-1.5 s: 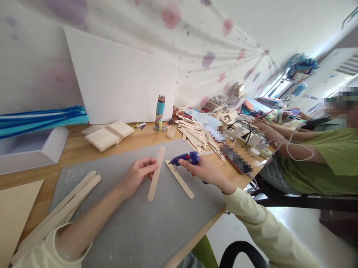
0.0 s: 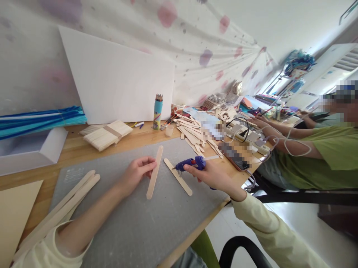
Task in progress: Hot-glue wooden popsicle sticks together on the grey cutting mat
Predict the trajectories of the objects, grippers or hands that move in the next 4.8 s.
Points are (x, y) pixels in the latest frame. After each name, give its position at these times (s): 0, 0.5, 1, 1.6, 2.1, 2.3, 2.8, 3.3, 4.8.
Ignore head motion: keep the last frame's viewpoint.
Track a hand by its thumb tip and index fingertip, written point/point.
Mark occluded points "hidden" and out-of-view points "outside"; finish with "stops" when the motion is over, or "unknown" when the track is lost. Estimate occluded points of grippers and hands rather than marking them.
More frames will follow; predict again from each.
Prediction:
blue hot glue gun: (193, 164) (197, 169) (207, 179) (216, 188) (217, 190) (218, 193) (222, 183) (228, 164) (229, 165)
wide wooden popsicle stick: (155, 173) (155, 172) (155, 173) (155, 173) (155, 173) (155, 173) (157, 172) (159, 173) (183, 165)
left hand: (160, 162)/(157, 167) (160, 163)/(157, 167) (160, 163)/(157, 167) (160, 164)/(157, 167) (161, 163)/(157, 166) (160, 164)/(156, 167) (161, 164)/(159, 167) (162, 164)/(158, 166) (170, 150)/(172, 151)
right hand: (183, 165)/(194, 176) (188, 171)/(201, 181) (196, 181)/(209, 192) (205, 191)/(215, 203) (207, 193)/(219, 205) (206, 196)/(221, 208) (214, 183)/(218, 199) (221, 163)/(221, 169) (200, 178)/(196, 182)

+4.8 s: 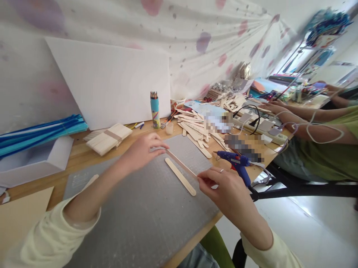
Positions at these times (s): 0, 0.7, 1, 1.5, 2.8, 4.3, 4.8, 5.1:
wide wooden popsicle stick: (182, 165) (177, 172) (177, 172) (177, 172) (183, 173) stops
left hand: (167, 150)/(170, 150) (168, 156)/(168, 159) stops
right hand: (201, 177)/(198, 182) (195, 186)/(193, 190) (196, 187)/(193, 191) (197, 188)/(192, 190) (199, 193)/(197, 197) stops

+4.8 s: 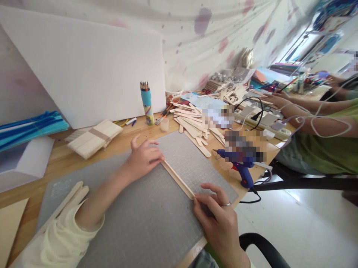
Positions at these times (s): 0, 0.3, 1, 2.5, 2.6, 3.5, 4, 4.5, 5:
wide wooden popsicle stick: (180, 178) (180, 178) (181, 180) (183, 192) (183, 192) (181, 179) (181, 176) (178, 177) (177, 175)
left hand: (161, 157)/(163, 162) (162, 156)/(163, 161) (161, 157)/(164, 162) (99, 198)/(118, 191) (132, 181)/(142, 178) (163, 157)/(163, 159) (158, 153)/(162, 154) unknown

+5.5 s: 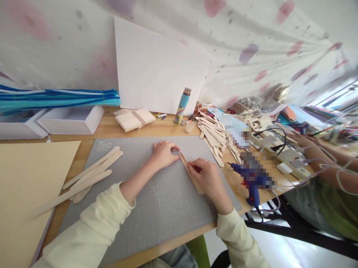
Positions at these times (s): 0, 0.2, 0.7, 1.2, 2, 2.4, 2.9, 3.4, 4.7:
left hand: (179, 153)/(176, 148) (180, 153)/(176, 149) (185, 173)/(180, 150) (188, 164)/(187, 168) (192, 189)/(197, 186) (194, 188)/(197, 186) (193, 188)/(196, 186) (194, 186)/(197, 185) (145, 178)/(131, 192)
right hand: (189, 164)/(186, 168) (196, 167)/(197, 168) (202, 185)/(205, 197) (213, 187)/(214, 198) (204, 191)/(207, 201) (203, 192)/(206, 203) (204, 191)/(207, 202) (204, 192)/(208, 202) (212, 191)/(218, 204)

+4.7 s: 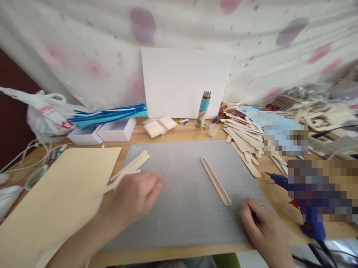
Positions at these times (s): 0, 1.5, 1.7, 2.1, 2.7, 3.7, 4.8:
wide wooden popsicle stick: (116, 184) (171, 173) (185, 163) (211, 202) (235, 155) (173, 169) (225, 190)
wide wooden popsicle stick: hidden (123, 169) (123, 169) (123, 169) (123, 169) (155, 170) (158, 160)
left hand: (163, 180)/(153, 191) (168, 180)/(167, 180) (184, 171)/(182, 171) (207, 212)/(208, 207) (109, 167)/(116, 170) (160, 181)/(156, 190) (146, 180)/(151, 180)
right hand: (241, 205)/(249, 222) (239, 207)/(246, 222) (240, 207)/(249, 223) (251, 213)/(239, 210) (250, 167)/(255, 174) (162, 176)/(165, 186) (228, 192)/(229, 204)

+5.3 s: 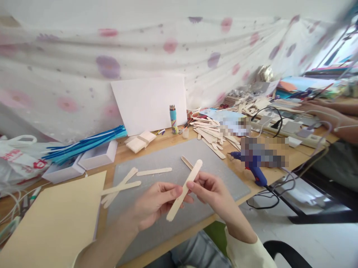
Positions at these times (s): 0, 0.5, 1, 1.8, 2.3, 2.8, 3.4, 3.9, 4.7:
blue hot glue gun: (251, 162) (251, 162) (252, 159) (218, 174) (218, 175) (216, 177) (214, 177) (232, 172) (248, 171)
wide wooden popsicle stick: (185, 191) (161, 170) (157, 155) (174, 179) (176, 181) (176, 182) (176, 182) (176, 182) (174, 161)
left hand: (190, 188)/(193, 200) (163, 173)/(167, 171) (161, 158)/(162, 156) (176, 185)/(179, 182) (178, 186)/(180, 183) (179, 187)/(181, 184) (178, 187)/(181, 183) (177, 186)/(180, 183) (176, 161)/(176, 162)
right hand: (186, 181)/(188, 190) (255, 165)/(277, 167) (238, 159)/(245, 168) (206, 173)/(203, 186) (206, 172)/(209, 190) (202, 172)/(210, 190) (201, 173)/(205, 189) (224, 168)/(214, 181) (237, 165)/(233, 176)

